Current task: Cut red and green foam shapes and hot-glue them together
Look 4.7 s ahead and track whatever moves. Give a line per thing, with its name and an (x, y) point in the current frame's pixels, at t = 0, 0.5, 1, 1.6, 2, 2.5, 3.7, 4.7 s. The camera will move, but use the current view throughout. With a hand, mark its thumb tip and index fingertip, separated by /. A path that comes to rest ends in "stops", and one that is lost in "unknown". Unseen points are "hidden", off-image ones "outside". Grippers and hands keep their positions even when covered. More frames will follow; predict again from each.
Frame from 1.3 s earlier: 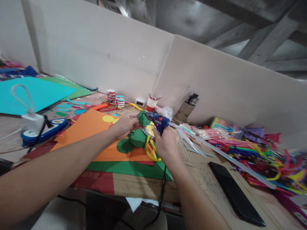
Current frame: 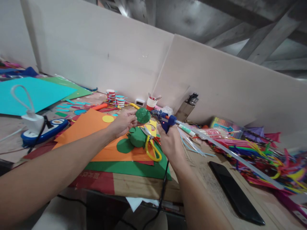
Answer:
blue hot glue gun: (167, 122) (174, 128) (178, 132) (179, 139) stops
green foam circle: (142, 116) (138, 113) (134, 111) (134, 111) (142, 117) hidden hidden hidden
green foam circle: (137, 139) (137, 139) (137, 139) (139, 140) (151, 121) (150, 122) (151, 122) (145, 125)
left hand: (141, 119)/(144, 113) (136, 117)/(138, 110) (132, 116)/(135, 108) (132, 115)/(135, 109) (143, 123)/(147, 117) (148, 125)/(153, 120) (146, 123)/(150, 123) (151, 125)/(150, 126)

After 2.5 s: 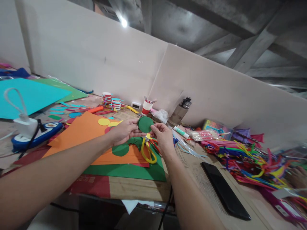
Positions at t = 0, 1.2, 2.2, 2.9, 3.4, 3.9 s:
green foam circle: (145, 125) (146, 125) (141, 128) (138, 125) stops
left hand: (143, 128)/(148, 123) (142, 126)/(146, 125) (146, 128)/(146, 128) (143, 125)/(142, 125) stops
right hand: (151, 125)/(153, 127) (149, 126)/(151, 131) (144, 128)/(146, 134) (209, 181)/(224, 190) (210, 182)/(219, 184) (220, 181)/(224, 189)

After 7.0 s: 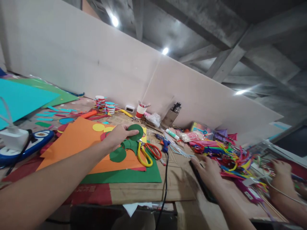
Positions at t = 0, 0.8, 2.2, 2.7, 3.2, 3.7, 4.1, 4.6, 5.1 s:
green foam circle: (135, 132) (140, 135) (106, 116) (92, 135) stops
green foam circle: (118, 155) (118, 155) (116, 156) (129, 144) (124, 156) (124, 156) (126, 146) (138, 133) (135, 135)
red foam circle: hidden (111, 136) (111, 136) (111, 136) (111, 136) (113, 135) (106, 123) (116, 123) (129, 135)
left hand: (140, 131)/(139, 131) (143, 135)/(140, 139) (105, 106)/(104, 107) unknown

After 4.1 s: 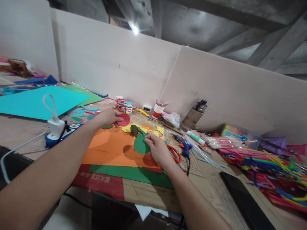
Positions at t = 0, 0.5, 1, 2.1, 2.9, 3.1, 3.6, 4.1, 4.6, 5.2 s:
green foam circle: (141, 144) (154, 132) (151, 133) (133, 160) (131, 161) (131, 161) (131, 161) (130, 161) (139, 150) (154, 138)
red foam circle: (123, 119) (132, 119) (144, 132) (136, 171) (137, 168) (137, 169) (137, 169) (136, 163) (134, 158) (147, 135)
red foam circle: hidden hidden hidden hidden (126, 123) (131, 123) (140, 136) (134, 144) stops
yellow foam circle: (127, 128) (127, 128) (127, 128) (127, 128) (124, 116) (129, 116) (139, 122) (126, 109) (135, 120) (141, 132)
left hand: (124, 121)/(121, 123) (134, 119)/(132, 120) (151, 131)/(152, 134) (128, 122)/(127, 120) (124, 117)/(122, 116) (130, 117)/(127, 117) (138, 123)/(135, 124) (125, 108)/(122, 108) (136, 120)/(131, 119) (143, 130)/(141, 131)
right hand: (145, 139)/(144, 142) (156, 131)/(158, 134) (152, 133)/(153, 134) (138, 158)/(142, 160) (136, 154)/(136, 155) (139, 146)/(139, 147) (143, 138)/(143, 145) (127, 171)/(129, 152) (140, 146)/(146, 151) (153, 135)/(153, 136)

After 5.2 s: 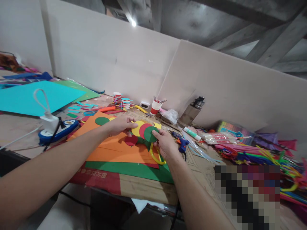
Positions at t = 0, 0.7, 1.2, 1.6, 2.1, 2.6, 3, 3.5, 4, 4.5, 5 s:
green foam circle: (151, 134) (153, 130) (146, 137) (139, 143) (147, 132) (145, 133) (147, 131) (151, 128) (150, 129) (151, 127) (152, 126)
red foam circle: (144, 131) (128, 104) (136, 113) (138, 118) (140, 125) (139, 126) (140, 129) (146, 127) (151, 124) (156, 122) (157, 121)
yellow foam circle: (138, 128) (119, 107) (127, 113) (130, 118) (133, 123) (133, 124) (134, 125) (122, 132) (118, 138) stops
left hand: (140, 126)/(138, 127) (126, 106)/(122, 105) (133, 113)/(129, 112) (136, 119)/(131, 116) (138, 125)/(134, 123) (138, 126)/(132, 123) (138, 121)/(135, 125) (129, 129)/(124, 130) unknown
right hand: (150, 131)/(150, 132) (155, 125)/(158, 130) unknown

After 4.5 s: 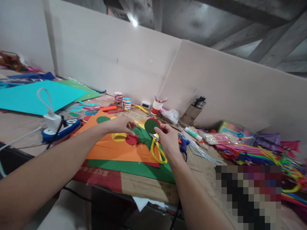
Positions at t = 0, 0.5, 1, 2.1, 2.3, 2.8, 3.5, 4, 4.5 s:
red foam circle: (131, 139) (131, 133) (128, 120) hidden hidden (130, 116) (146, 129) (147, 128) (149, 128)
green foam circle: (132, 130) (132, 130) (132, 130) (133, 125) (132, 124) (135, 123) hidden hidden hidden
left hand: (135, 134)/(137, 129) (135, 131)/(132, 132) (129, 118)/(129, 117) (131, 130)/(130, 128) (133, 125)/(129, 126) (135, 121)/(131, 120) (147, 118)/(146, 127) (148, 121)/(146, 129) (150, 127)/(149, 129)
right hand: (154, 127)/(156, 130) (155, 127)/(157, 129) (155, 127)/(157, 129) (154, 127)/(157, 131) (154, 127)/(157, 131) (154, 127)/(157, 131) (155, 132)/(150, 133) (150, 128)/(151, 131) (152, 128)/(153, 131)

